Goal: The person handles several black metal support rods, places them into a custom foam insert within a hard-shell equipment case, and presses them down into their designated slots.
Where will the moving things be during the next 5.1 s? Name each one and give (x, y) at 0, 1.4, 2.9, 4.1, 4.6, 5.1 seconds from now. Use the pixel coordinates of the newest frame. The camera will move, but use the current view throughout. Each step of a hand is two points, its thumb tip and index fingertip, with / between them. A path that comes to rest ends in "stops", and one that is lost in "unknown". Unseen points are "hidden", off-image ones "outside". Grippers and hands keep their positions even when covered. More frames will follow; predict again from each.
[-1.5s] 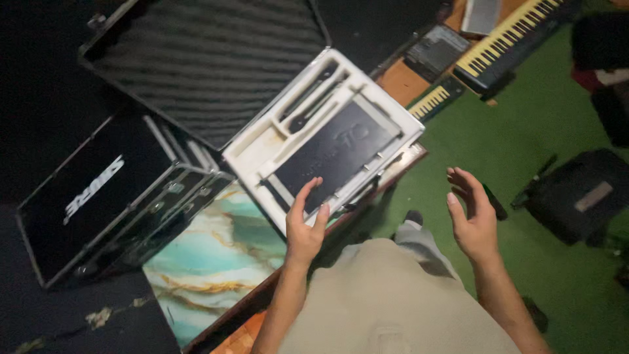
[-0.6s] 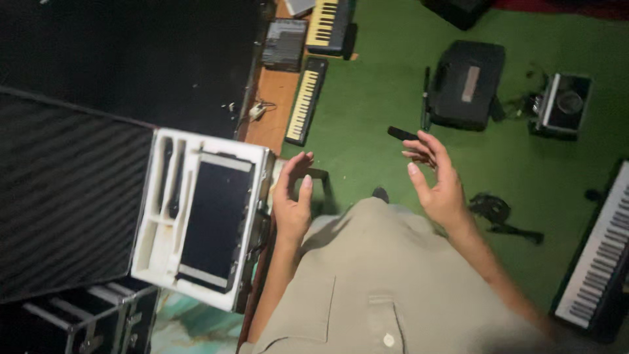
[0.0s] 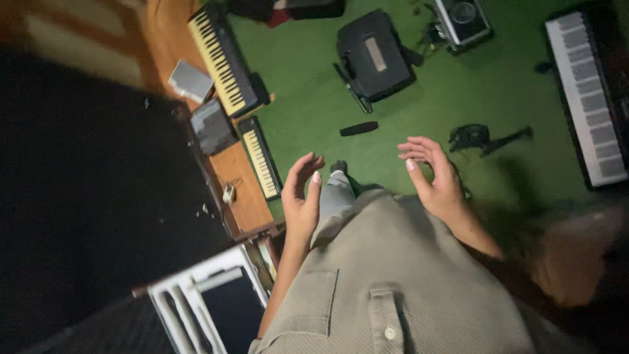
left hand: (318, 176)/(311, 156) (383, 130)/(399, 123) (539, 127)/(552, 125) outside outside outside
right hand: (409, 163)/(411, 140) (430, 234)/(453, 230) (571, 244)/(598, 243) outside outside outside

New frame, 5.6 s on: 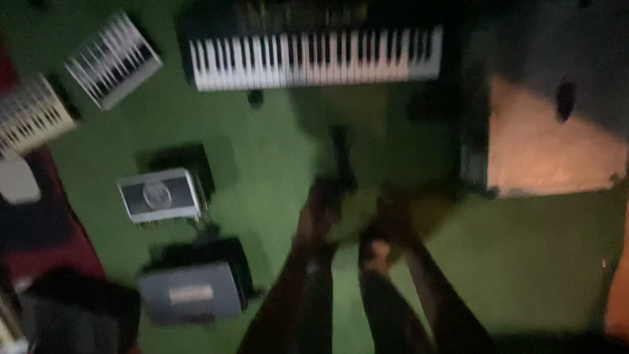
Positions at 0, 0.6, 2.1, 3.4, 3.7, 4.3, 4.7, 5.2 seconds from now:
bundle of black rods: (343, 157) (343, 157) (341, 154) outside outside hidden hidden hidden
left hand: (331, 197)/(335, 189) (327, 163)/(323, 157) (341, 162)/(338, 160) outside outside unknown
right hand: (372, 192)/(376, 178) (356, 162)/(360, 152) (344, 156)/(348, 152) outside/(377, 325) outside outside unknown

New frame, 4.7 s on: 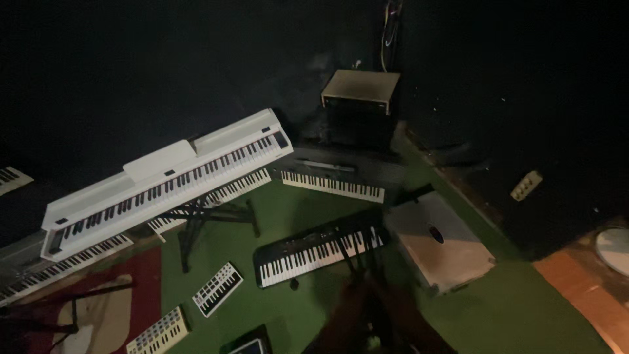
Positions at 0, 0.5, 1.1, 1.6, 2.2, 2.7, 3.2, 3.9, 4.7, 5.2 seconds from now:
bundle of black rods: (364, 278) (409, 277) (413, 277) (394, 317) outside outside outside outside outside outside
left hand: (371, 272)/(375, 277) (411, 269)/(414, 282) (416, 267)/(426, 269) (393, 310)/(394, 317) outside outside outside outside outside outside
right hand: (371, 284)/(369, 296) (408, 282)/(414, 260) (420, 282)/(404, 284) (400, 318)/(380, 320) outside outside outside outside outside outside

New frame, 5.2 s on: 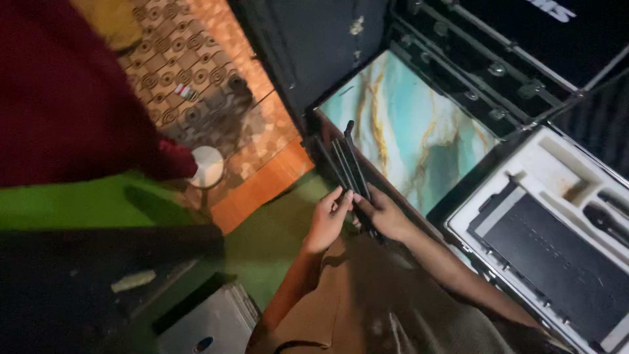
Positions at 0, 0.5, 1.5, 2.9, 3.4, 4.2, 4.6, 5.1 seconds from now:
bundle of black rods: (353, 185) (407, 136) (436, 154) stops
single tapered black rod: hidden hidden hidden hidden (443, 164) (492, 141) (548, 131) (537, 145)
left hand: (351, 195)/(354, 200) (402, 142)/(403, 147) (439, 149)/(435, 147) (424, 162)/(421, 153) (424, 164)/(422, 154) (442, 159)/(444, 153) (467, 135)/(474, 140) (471, 113)/(472, 122)
right hand: (356, 197)/(351, 196) (404, 146)/(400, 147) (434, 153)/(431, 156) (437, 171)/(445, 172) (436, 172)/(444, 173) (478, 151)/(480, 150) (518, 131)/(528, 131) (533, 140)/(527, 140)

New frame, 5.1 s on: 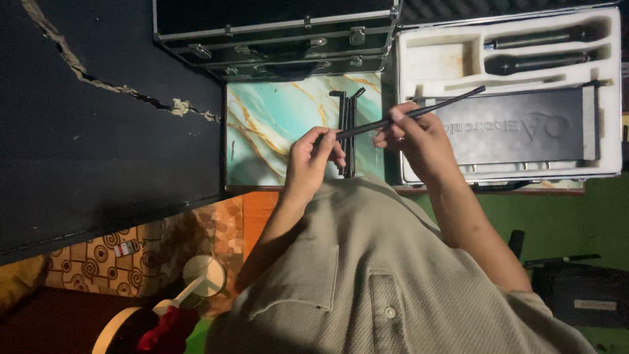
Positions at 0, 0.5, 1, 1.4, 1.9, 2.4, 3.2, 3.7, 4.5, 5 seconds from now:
single tapered black rod: (403, 115) (408, 120) (401, 125) (396, 123) (373, 121) (375, 132) (504, 192) (578, 226) (566, 152) (557, 117)
left hand: (330, 135)/(339, 136) (332, 135)/(341, 136) (329, 139)/(339, 136) (320, 137)/(335, 132) (293, 127)/(310, 118) (296, 122)/(312, 116) (428, 155)/(441, 144) (493, 192)/(496, 187) (486, 131)/(486, 124) (483, 112)/(484, 105)
right hand: (397, 114)/(392, 115) (449, 107)/(458, 97) (481, 101)/(479, 101) (476, 101)/(471, 101) (456, 109)/(452, 109) (449, 141)/(452, 135) (578, 234)/(575, 225) outside outside outside

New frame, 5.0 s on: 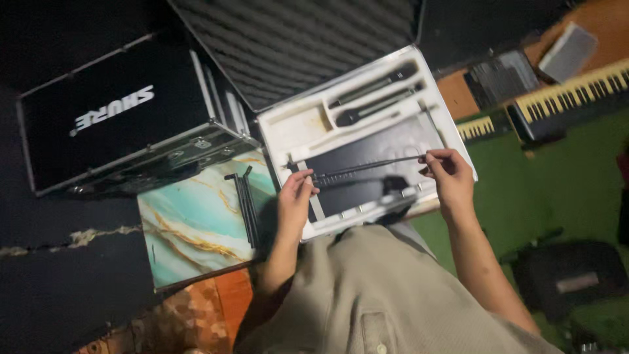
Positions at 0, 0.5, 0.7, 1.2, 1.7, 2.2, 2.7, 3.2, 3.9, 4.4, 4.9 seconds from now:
single tapered black rod: (369, 166) (369, 147) (371, 146) (359, 129) (357, 128) (357, 128) (357, 127) stops
left hand: (309, 180)/(312, 172) (320, 174)/(318, 167) (323, 173)/(321, 166) (320, 150)/(318, 144) (319, 148)/(316, 142) (327, 148)/(322, 142) (327, 145)/(323, 139) (335, 148)/(329, 137) (347, 145)/(337, 131) (355, 137)/(340, 130) (352, 136)/(342, 130)
right hand: (429, 157)/(428, 154) (419, 127)/(417, 125) (416, 124)/(416, 124) (400, 112)/(403, 108) (399, 114)/(401, 106) (388, 123)/(388, 114) (387, 122)/(391, 119) (386, 129)/(379, 113) (375, 147)/(371, 114) (363, 142)/(364, 119) (363, 135)/(364, 116)

